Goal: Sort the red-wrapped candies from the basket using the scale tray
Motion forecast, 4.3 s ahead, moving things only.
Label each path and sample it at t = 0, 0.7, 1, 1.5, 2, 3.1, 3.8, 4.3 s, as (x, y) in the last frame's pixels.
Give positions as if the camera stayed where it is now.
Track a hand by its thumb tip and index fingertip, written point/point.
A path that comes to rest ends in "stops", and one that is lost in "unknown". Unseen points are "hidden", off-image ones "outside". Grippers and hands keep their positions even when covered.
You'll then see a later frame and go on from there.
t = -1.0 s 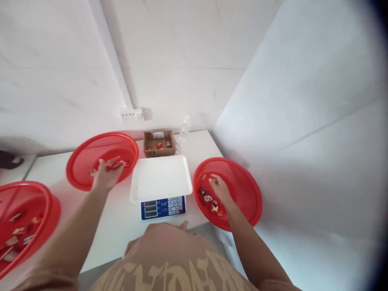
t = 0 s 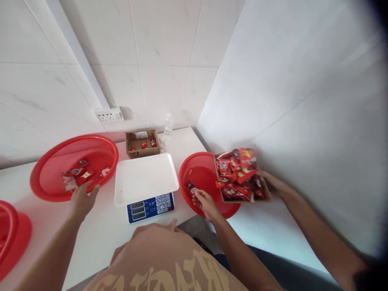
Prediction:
large red snack packet: hidden hidden hidden (194, 175) (144, 190) (143, 181) (145, 181) (139, 187)
small red and white candy: hidden hidden hidden hidden (160, 180) (163, 171) stops
gold and red striped packet: hidden hidden hidden hidden hidden hidden (207, 191) (186, 194)
left hand: (97, 186)/(93, 183) (132, 197)/(130, 189) (140, 201)/(141, 194) (150, 198)/(150, 191) (146, 191)/(146, 188) (141, 185)/(144, 184) (143, 184)/(141, 178) (140, 185)/(139, 182)

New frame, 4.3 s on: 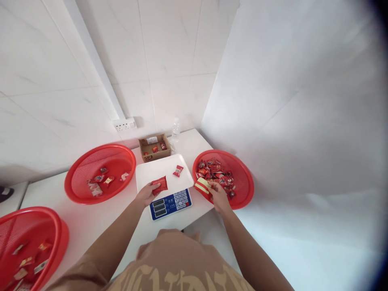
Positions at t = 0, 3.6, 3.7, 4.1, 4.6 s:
gold and red striped packet: (203, 188) (232, 179) stops
left hand: (160, 184)/(159, 182) (164, 186)/(167, 184) (163, 186)/(165, 184) (161, 185)/(163, 183) (167, 196)/(169, 183)

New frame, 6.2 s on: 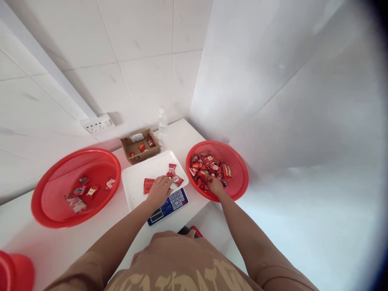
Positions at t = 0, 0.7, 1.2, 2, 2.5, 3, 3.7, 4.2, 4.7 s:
red candy with white emblem: (178, 180) (191, 185) (208, 184) hidden hidden hidden hidden hidden hidden
red candy with pale label: hidden hidden hidden hidden (205, 175) (178, 180) (178, 182) (178, 182) (178, 178)
left hand: (171, 189)/(175, 180) (191, 185)/(192, 183) (193, 189)/(190, 179) (178, 191)/(178, 189) (173, 196)/(177, 184) (168, 204)/(172, 187) (165, 198)/(166, 183) (174, 183)/(181, 179) (178, 181)/(178, 183)
right hand: (208, 182)/(207, 179) (210, 179)/(206, 176) (210, 181)/(208, 182) (214, 181)/(211, 177) (204, 176)/(205, 170) (179, 178)/(176, 171) (202, 179)/(199, 174) (204, 187)/(202, 183) (208, 183)/(205, 180)

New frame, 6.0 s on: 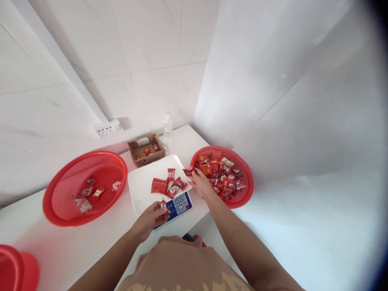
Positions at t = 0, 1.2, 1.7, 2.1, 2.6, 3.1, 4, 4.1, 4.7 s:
red candy with white lettering: hidden hidden hidden (198, 183) (180, 179) stops
red candy with pale label: (163, 206) (157, 213) (153, 205) (161, 201) (165, 207) (193, 204) hidden hidden hidden
dark red candy: (189, 171) (179, 183) hidden hidden hidden hidden hidden hidden hidden
red plastic basket: hidden hidden hidden hidden hidden hidden (26, 243) (26, 243) (36, 227)
left hand: (169, 207)/(164, 209) (166, 212)/(163, 214) (161, 203)/(160, 204) (165, 201)/(166, 200) (171, 213)/(170, 201) (178, 213)/(176, 198) (131, 186)/(125, 176) (110, 189)/(98, 180) (108, 198)/(96, 190)
right hand: (192, 171)/(191, 168) (180, 188)/(182, 184) (214, 182)/(217, 177) (204, 177)/(204, 172) (187, 191)/(185, 186) (195, 200)/(195, 195) (207, 204)/(205, 192) stops

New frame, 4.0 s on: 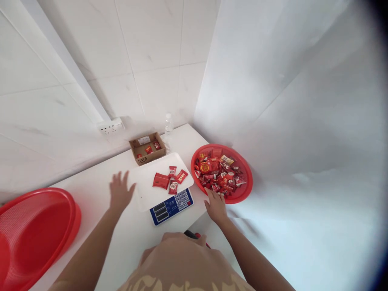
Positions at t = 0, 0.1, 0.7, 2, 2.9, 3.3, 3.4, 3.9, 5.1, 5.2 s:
large red snack packet: (161, 180) (161, 180) (161, 180) (160, 176) (107, 180) stops
small red and white candy: (172, 171) (172, 171) (172, 171) (172, 171) (172, 171) (174, 165) (175, 167) (128, 164) (107, 199) (107, 199)
red candy with white picture: (173, 187) (173, 187) (173, 187) (171, 182) (135, 178) (118, 175) stops
red candy with white lettering: (181, 176) (181, 176) (181, 176) (181, 176) (181, 176) (184, 176) (183, 174) (130, 161) (122, 174) (122, 174)
red plastic basket: (33, 236) (33, 236) (44, 220) (89, 184) stops
red and white patterned candy: hidden hidden hidden hidden hidden hidden hidden hidden (218, 167) (209, 166)
left hand: (134, 183)/(128, 173) (113, 185)/(102, 177) (112, 194)/(99, 187) (173, 185)/(175, 174) (138, 167)/(133, 156) (183, 179)/(183, 170) (182, 178)/(183, 172) (132, 166)/(131, 160) (171, 181)/(169, 172) (179, 181)/(177, 172)
right hand: (208, 200)/(205, 188) (208, 200)/(206, 188) (209, 200)/(205, 188) (209, 200)/(205, 188) (209, 200)/(204, 188) (209, 200)/(205, 188) (209, 200)/(205, 188) (206, 199)/(205, 187) (216, 165)/(218, 164) (207, 166)/(210, 165)

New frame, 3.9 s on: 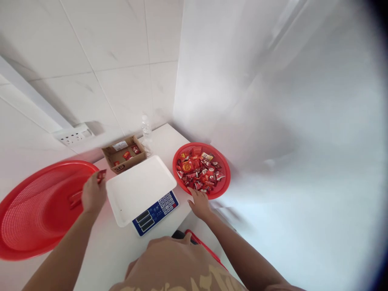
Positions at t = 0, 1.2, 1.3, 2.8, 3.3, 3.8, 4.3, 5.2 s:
small red and white candy: (99, 178) (76, 223) stops
red candy with white lettering: (102, 173) (94, 189) stops
red and white patterned candy: hidden (198, 167) (189, 167) (141, 188) (141, 188) (143, 191) (143, 191) (143, 186)
red and black candy: hidden hidden hidden (162, 180) (152, 189) (144, 186) stops
red packet with yellow circle: (187, 167) (187, 167) (187, 167) (187, 167) (187, 167) (187, 168) (178, 174) (156, 191)
left hand: (105, 178)/(103, 172) (151, 189)/(149, 179) (160, 187)/(157, 178) (159, 192)/(161, 179) (158, 202)/(159, 190) (154, 212)/(154, 200) (152, 212)/(152, 199) (148, 202)/(151, 187)
right hand: (190, 199)/(188, 188) (195, 165)/(198, 163) (187, 167)/(190, 165) (199, 189)/(202, 178) (200, 185)/(200, 179) (189, 168)/(190, 164) (181, 174)/(183, 170) (164, 189)/(165, 181)

